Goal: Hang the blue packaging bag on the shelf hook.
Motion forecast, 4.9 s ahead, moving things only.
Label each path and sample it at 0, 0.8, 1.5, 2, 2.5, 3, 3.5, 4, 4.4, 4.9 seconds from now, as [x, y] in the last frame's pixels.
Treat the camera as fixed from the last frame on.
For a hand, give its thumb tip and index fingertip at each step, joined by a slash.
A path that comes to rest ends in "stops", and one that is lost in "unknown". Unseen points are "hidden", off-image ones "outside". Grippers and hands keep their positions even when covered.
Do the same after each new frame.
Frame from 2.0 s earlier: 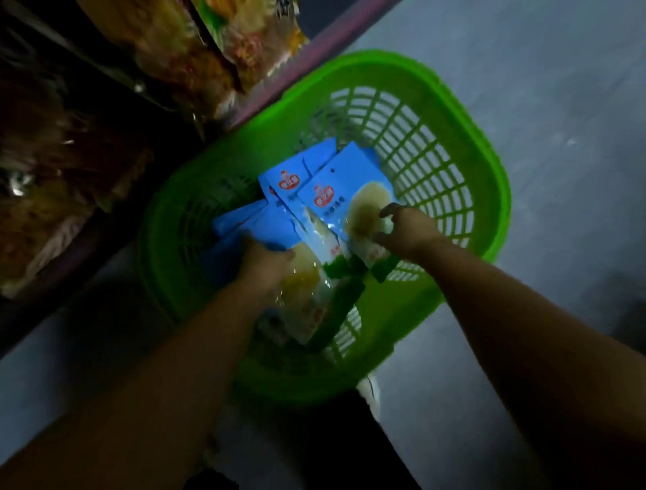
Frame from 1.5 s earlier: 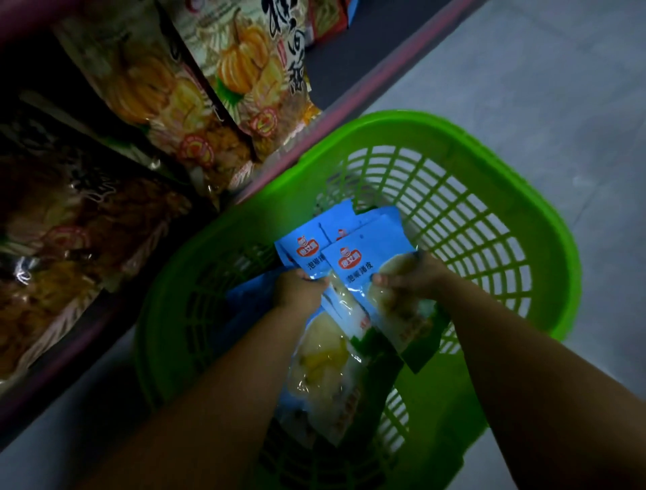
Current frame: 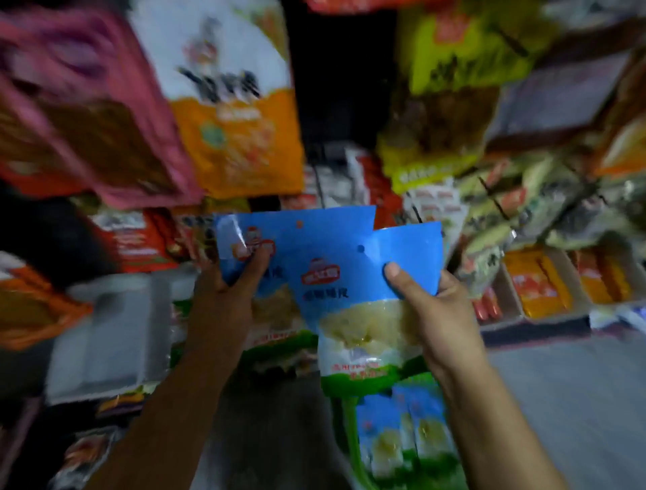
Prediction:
blue pork-skin snack bag: [275, 288] hidden hidden hidden outside outside hidden hidden hidden hidden
blue pork-skin snack bag: [367, 308] hidden hidden hidden outside outside outside hidden hidden outside

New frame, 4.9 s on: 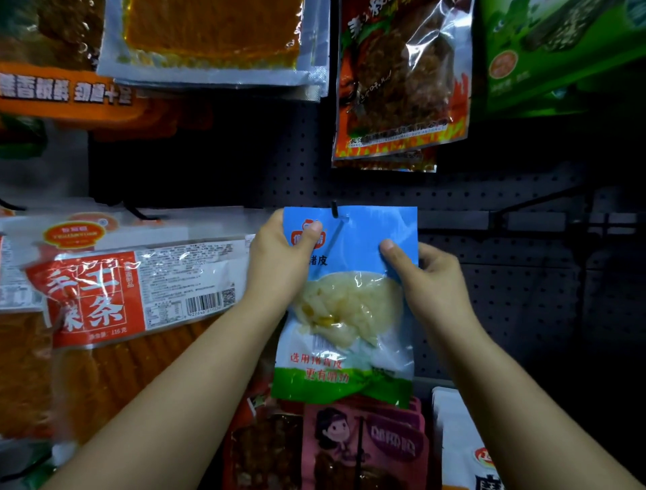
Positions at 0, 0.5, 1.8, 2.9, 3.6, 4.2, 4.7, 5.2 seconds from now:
blue pork-skin snack bag: [348, 303] [352, 288] [349, 296] stops
left hand: [316, 218]/[312, 216] [333, 252]/[311, 241] outside unknown
right hand: [384, 240]/[376, 259] [380, 229]/[403, 254] outside unknown

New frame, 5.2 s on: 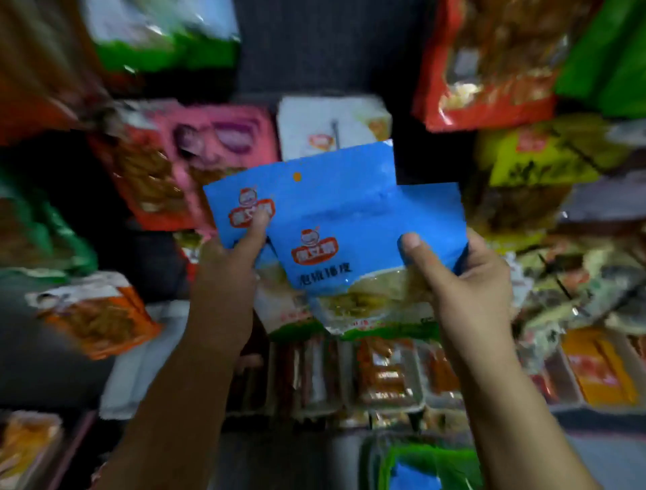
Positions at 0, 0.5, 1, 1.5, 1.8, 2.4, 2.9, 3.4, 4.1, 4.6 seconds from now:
blue pork-skin snack bag: [293, 237] outside outside outside outside outside outside outside hidden hidden
blue pork-skin snack bag: [371, 265] [143, 110] outside outside [148, 8] [196, 13] [201, 23] outside outside outside
left hand: [271, 208]/[282, 212] outside outside outside outside outside outside outside outside outside
right hand: [408, 239]/[408, 237] [134, 27]/[173, 39] outside outside outside outside outside outside outside outside

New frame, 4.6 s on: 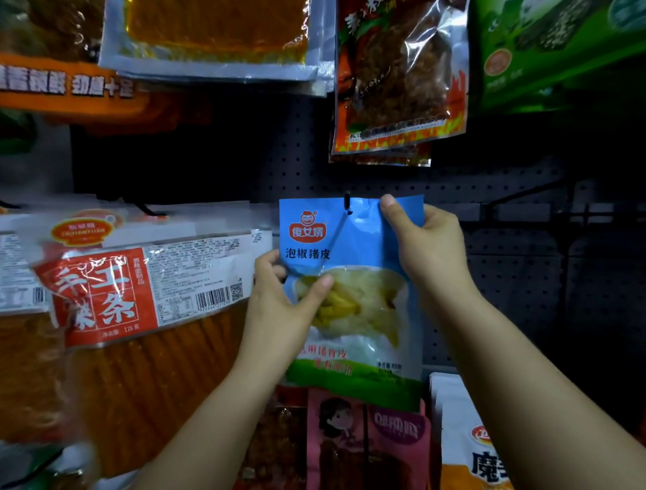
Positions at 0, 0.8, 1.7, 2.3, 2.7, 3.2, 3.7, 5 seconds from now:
blue pork-skin snack bag: [353, 301] [352, 286] [355, 348] stops
left hand: [332, 275]/[299, 254] [333, 293]/[293, 261] outside outside outside outside outside outside
right hand: [384, 194]/[381, 224] [395, 270]/[399, 273] outside unknown

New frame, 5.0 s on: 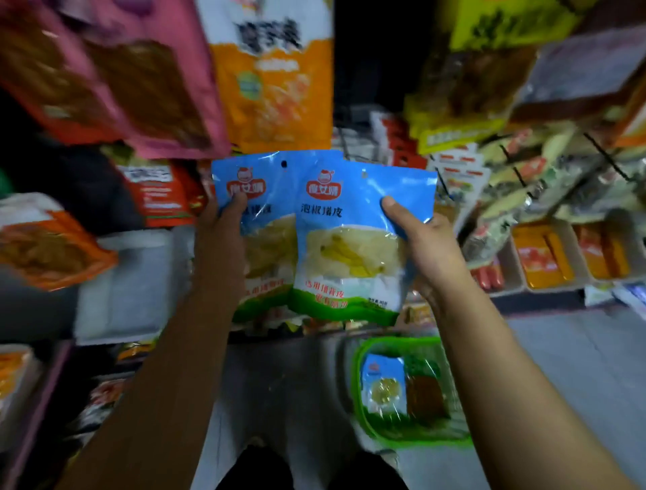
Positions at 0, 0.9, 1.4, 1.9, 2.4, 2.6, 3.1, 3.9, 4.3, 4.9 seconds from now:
blue pork-skin snack bag: [264, 238] outside hidden outside outside outside outside hidden hidden hidden
blue pork-skin snack bag: [358, 242] outside hidden outside outside outside outside outside outside outside
right hand: [380, 205]/[371, 210] outside unknown

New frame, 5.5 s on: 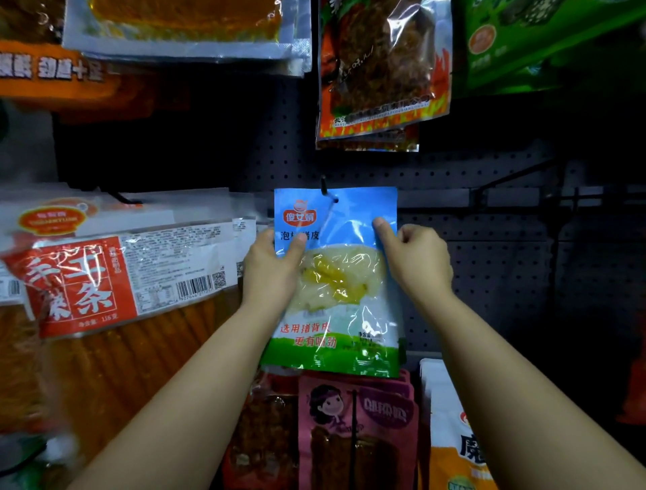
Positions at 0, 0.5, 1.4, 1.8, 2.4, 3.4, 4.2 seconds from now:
left hand: [303, 229]/[302, 234] [312, 316]/[307, 320] outside outside outside outside outside
right hand: [381, 217]/[405, 253] [376, 319]/[400, 351] outside unknown

